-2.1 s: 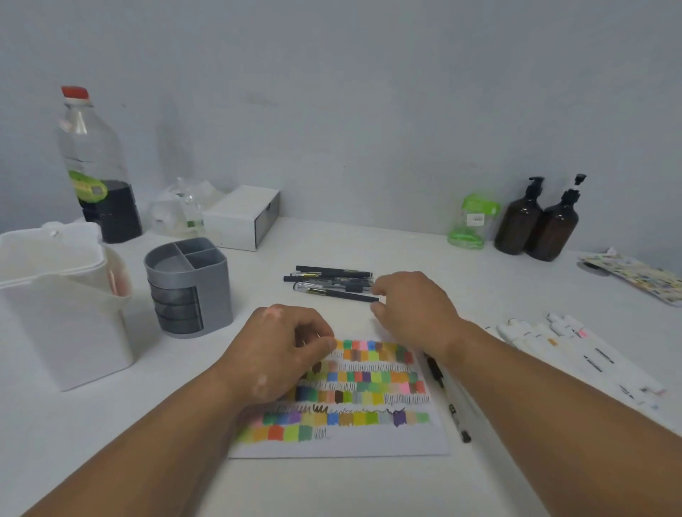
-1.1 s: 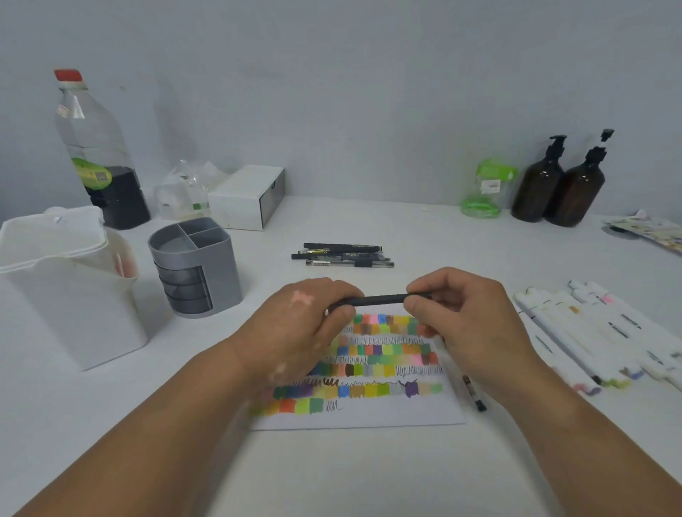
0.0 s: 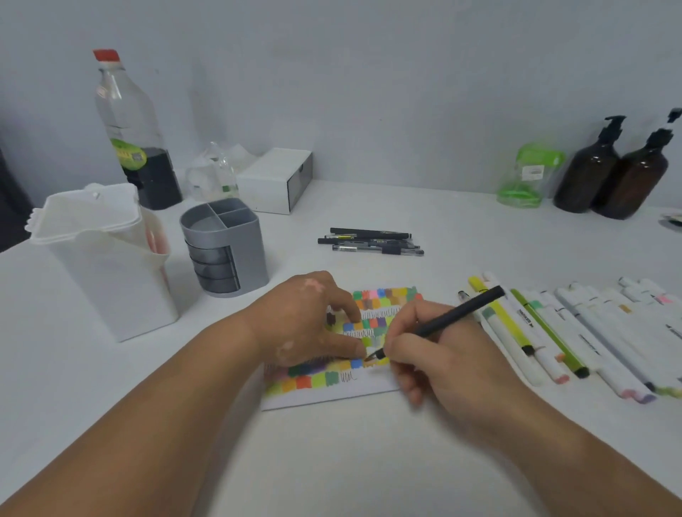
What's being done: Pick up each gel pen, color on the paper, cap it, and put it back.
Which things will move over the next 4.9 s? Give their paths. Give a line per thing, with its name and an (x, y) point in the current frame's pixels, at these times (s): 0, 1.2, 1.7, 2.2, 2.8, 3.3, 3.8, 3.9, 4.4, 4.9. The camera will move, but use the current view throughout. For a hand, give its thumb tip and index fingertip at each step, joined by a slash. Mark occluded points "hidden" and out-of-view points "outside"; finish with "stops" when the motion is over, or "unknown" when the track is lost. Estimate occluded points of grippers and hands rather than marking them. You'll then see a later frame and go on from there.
black gel pen with clear cap: (437, 323) (417, 339) (420, 337) (510, 285) (509, 279) (476, 287) (462, 293) (458, 294) (444, 324) (476, 344)
left hand: (370, 349)/(364, 320) (366, 359)/(363, 316) (367, 359)/(363, 317) (329, 278)/(353, 253) (374, 299)/(380, 282) (384, 305)/(396, 289) (390, 308)/(397, 295) (391, 305)/(397, 294) (376, 310)/(381, 274) (364, 304)/(359, 304)
right hand: (389, 351)/(388, 353) (375, 366)/(374, 372) (382, 356)/(383, 363) (442, 286)/(446, 295) (457, 283)/(449, 283) (427, 290)/(434, 295) (417, 300)/(421, 301) (406, 298)/(419, 301) (429, 327)/(431, 323) (460, 292)/(460, 297)

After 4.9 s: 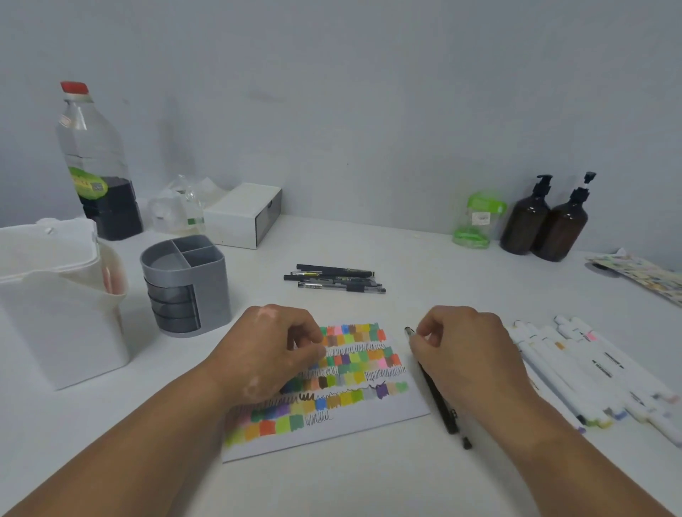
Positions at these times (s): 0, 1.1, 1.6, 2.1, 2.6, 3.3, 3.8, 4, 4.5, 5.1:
black gel pen with clear cap: (432, 384) (426, 363) stops
clear gel pen with black grip: (342, 287) (368, 298) (390, 325) (394, 338) (400, 334) (393, 364) (379, 374) (378, 377) (380, 374) (384, 371)
paper with colorful swatches: (322, 387) (322, 387) (322, 387) (322, 387) (322, 387) (308, 385) stops
left hand: (327, 344)/(322, 344) (328, 335)/(325, 341) (355, 358)/(360, 346) (354, 341)/(366, 356) (359, 339)/(367, 355) (335, 385)/(318, 360) (336, 394)/(324, 358) stops
right hand: (417, 332)/(418, 337) (368, 304)/(370, 328) (374, 348)/(361, 339) (364, 339)/(365, 341) (367, 334)/(371, 340) (350, 391)/(344, 391) (338, 401)/(332, 403) (336, 404)/(328, 406) (345, 397)/(338, 405) (348, 397)/(344, 406)

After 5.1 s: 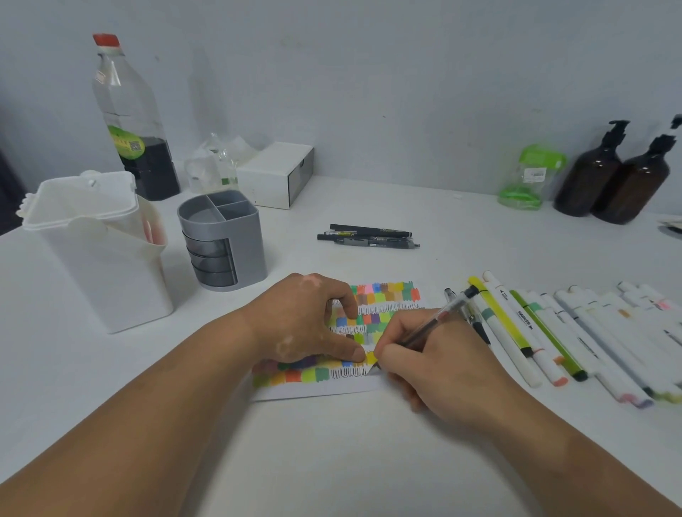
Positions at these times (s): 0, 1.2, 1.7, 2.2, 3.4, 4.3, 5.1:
clear gel pen with black grip: (425, 328) (492, 278) (457, 288) (459, 289) (464, 346) hidden hidden
gray retractable gel pen: (377, 243) (377, 243) (377, 243) (377, 243) (377, 243) (367, 250) (413, 286)
left hand: (370, 350)/(358, 315) (368, 294)/(376, 294) (381, 302)/(394, 299) (381, 301)/(390, 299) (356, 323)/(357, 302) (352, 302)/(354, 295) (393, 348)/(416, 289)
right hand: (385, 354)/(381, 362) (444, 279)/(442, 280) (415, 288)/(417, 292) (422, 290)/(419, 293) (452, 323)/(462, 321) (376, 247)/(369, 247) (421, 273)/(410, 264)

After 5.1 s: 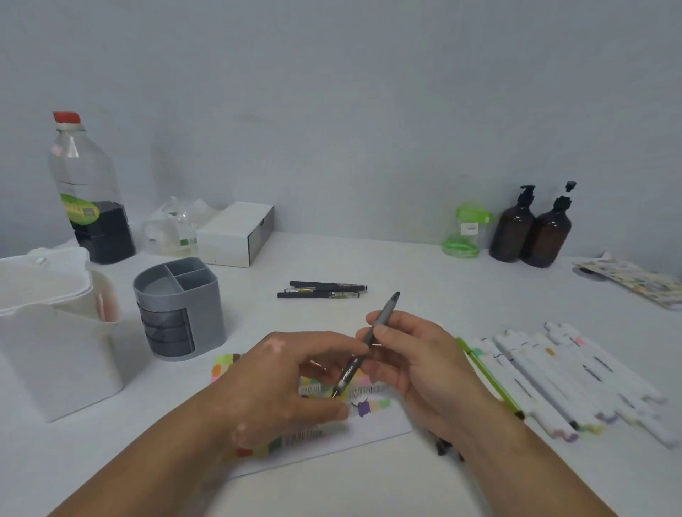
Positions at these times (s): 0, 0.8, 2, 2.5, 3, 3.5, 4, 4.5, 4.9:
gray retractable gel pen: (365, 344) (361, 347) (364, 381) (365, 379) (369, 377) (413, 344) (452, 327) (446, 334) (411, 357)
paper with colorful swatches: (309, 407) (309, 407) (288, 402) (296, 399) stops
left hand: (349, 408)/(367, 348) (358, 399)/(367, 362) (321, 410)/(313, 380) (321, 410)/(312, 378) (319, 410)/(312, 380) (322, 407)/(315, 379) stops
right hand: (372, 331)/(363, 322) (381, 339)/(366, 286) (329, 412)/(324, 417) (331, 408)/(328, 415) (334, 408)/(335, 418) (385, 316)/(357, 344) (503, 263)/(438, 295) (490, 273)/(453, 317) (394, 332)/(392, 347)

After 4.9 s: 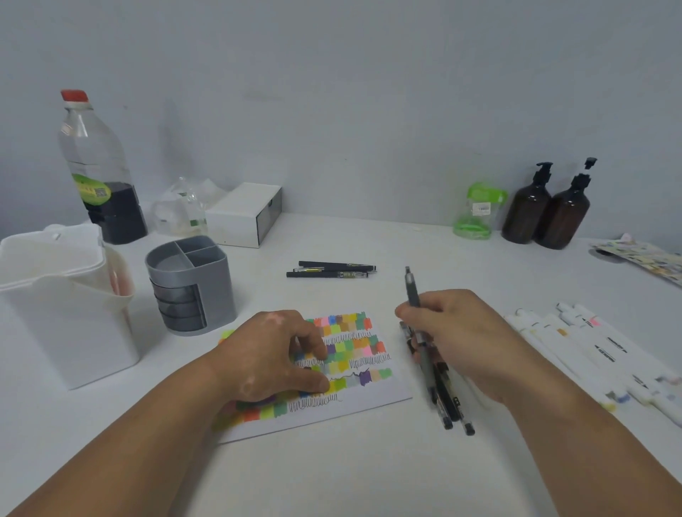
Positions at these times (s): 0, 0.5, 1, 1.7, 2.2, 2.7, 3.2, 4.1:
gray retractable gel pen: (420, 334) (407, 384) stops
black gel pen with yellow-printed cap: hidden hidden (317, 266) (345, 266) (375, 327) (405, 325) (393, 349) (385, 359)
black gel pen with yellow-printed cap: (327, 274) (327, 274) (314, 272) (318, 294) stops
left hand: (335, 382)/(326, 357) (332, 372)/(323, 355) (327, 346)/(318, 339) (317, 322)/(313, 316) (348, 332)/(367, 336) (371, 344)/(370, 346) (329, 382)/(314, 356) (334, 383)/(318, 355)
right hand: (404, 310)/(400, 326) (386, 311)/(399, 313) (351, 270)/(345, 273) (351, 271)/(354, 272) (372, 328)/(376, 325) (390, 310)/(386, 316) (351, 368)/(355, 382) (347, 388)/(343, 394)

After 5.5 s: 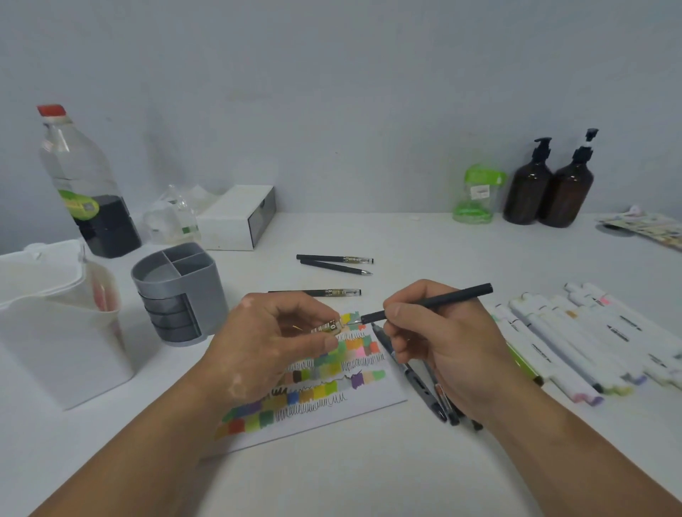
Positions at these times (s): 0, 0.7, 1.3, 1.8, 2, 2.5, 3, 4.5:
black gel pen with yellow-printed cap: (422, 305) (393, 321) (357, 369) (409, 374) (405, 379) stops
black gel pen with yellow-printed cap: (315, 292) (315, 292) (315, 292) (315, 292) (315, 292) (314, 289) (376, 306) (384, 360)
paper with colorful swatches: (298, 382) (298, 382) (298, 382) (298, 382) (298, 382) (298, 382) (298, 382) (260, 397)
left hand: (338, 344)/(339, 319) (350, 353)/(353, 334) (345, 365)/(356, 339) (324, 365)/(317, 332) (320, 362)/(315, 331) (318, 336)/(312, 329) (341, 341)/(340, 331) (294, 397)/(282, 363)
right hand: (387, 311)/(384, 315) (352, 332)/(361, 333) (346, 378)/(362, 386) (394, 356)/(406, 348) (396, 331)/(405, 338) (339, 287)/(325, 286) (348, 318)/(350, 312) (325, 401)/(318, 399)

